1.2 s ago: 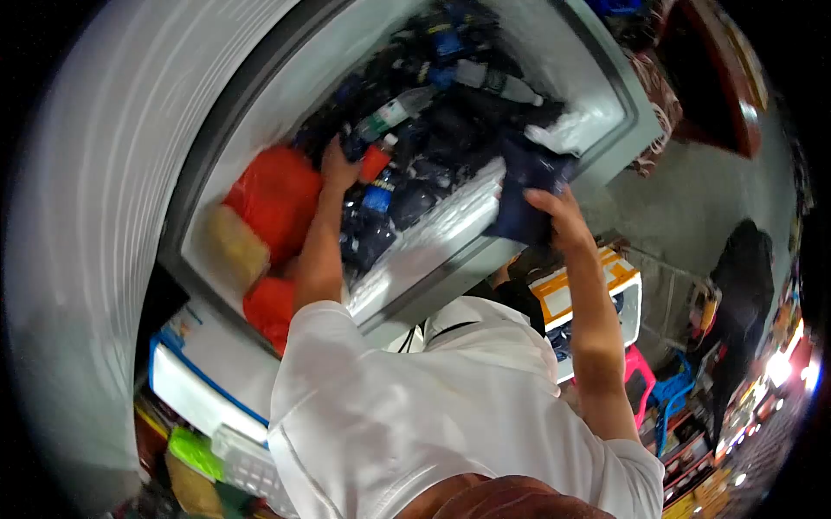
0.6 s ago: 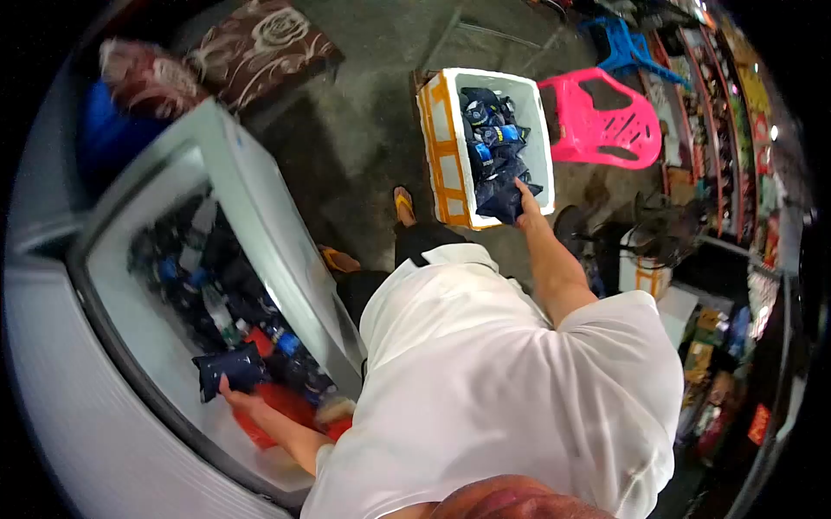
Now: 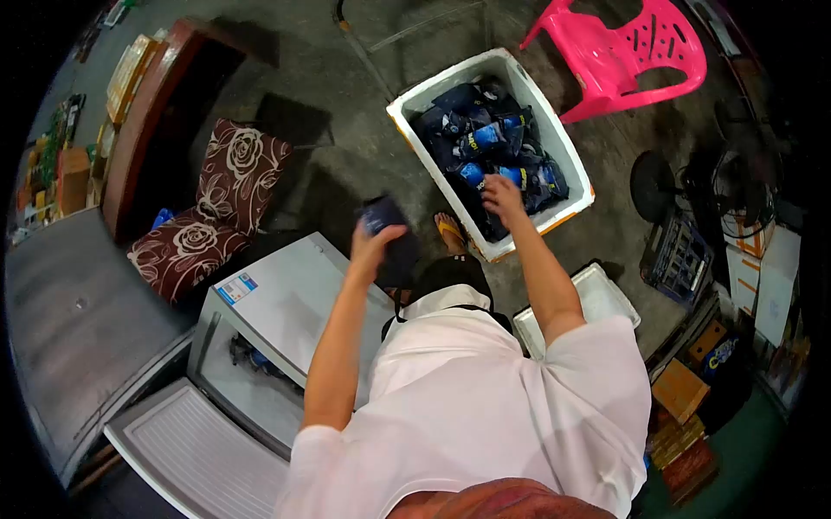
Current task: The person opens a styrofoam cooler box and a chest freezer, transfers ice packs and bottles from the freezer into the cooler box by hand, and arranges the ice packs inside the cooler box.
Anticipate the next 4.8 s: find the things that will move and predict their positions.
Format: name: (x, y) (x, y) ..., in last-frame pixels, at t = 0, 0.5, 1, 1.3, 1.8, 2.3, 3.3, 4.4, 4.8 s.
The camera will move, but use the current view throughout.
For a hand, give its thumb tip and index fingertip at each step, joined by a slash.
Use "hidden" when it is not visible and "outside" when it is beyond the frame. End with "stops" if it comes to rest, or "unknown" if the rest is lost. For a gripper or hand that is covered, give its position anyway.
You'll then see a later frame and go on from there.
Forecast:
dark navy ice pack: (390, 241) (480, 147) hidden hidden hidden hidden hidden hidden hidden
navy ice pack with blue label: (357, 390) (357, 390) (357, 390) (351, 385) (318, 419) (350, 242) (446, 154) hidden hidden
white chest freezer lid: (197, 461) (197, 461) (197, 461) (197, 461) (197, 461) (197, 461) (242, 455) (315, 461) (340, 461)
white styrofoam cooler box with orange tape: (491, 153) (491, 153) (491, 153) (491, 153) (491, 153) (491, 153) (491, 153) (494, 152) (496, 169)
left hand: (401, 229)/(390, 215) (313, 337)/(302, 325) (377, 413)/(383, 417) (358, 381)/(355, 388) (321, 420)/(324, 412) (273, 388)/(231, 378) (256, 480)/(235, 489) (340, 80)/(342, 82) (417, 107)/(414, 107)
right hand: (487, 180)/(488, 177) (481, 136)/(482, 146) (383, 264)/(387, 242) (345, 310)/(340, 288) (323, 349)/(321, 331) (345, 238)/(341, 236) (431, 174)/(439, 177) (515, 243)/(517, 245) (403, 310)/(406, 313)

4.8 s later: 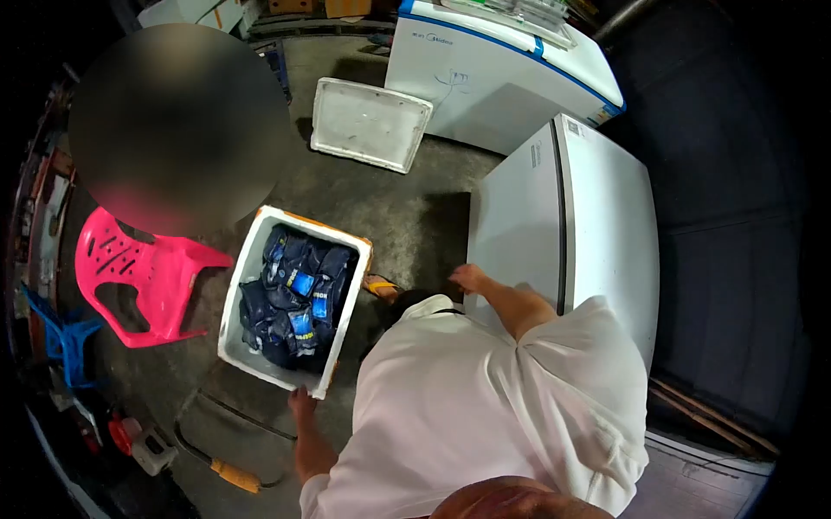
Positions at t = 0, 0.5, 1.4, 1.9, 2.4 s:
left hand: (303, 381)/(305, 382) (336, 298)/(324, 303) (276, 319)/(257, 325) (297, 337)/(292, 358) (255, 312)/(243, 320)
right hand: (450, 283)/(452, 279) (410, 224)/(410, 213) (276, 272)/(264, 265) (313, 266)/(301, 263) (369, 129)/(367, 113)

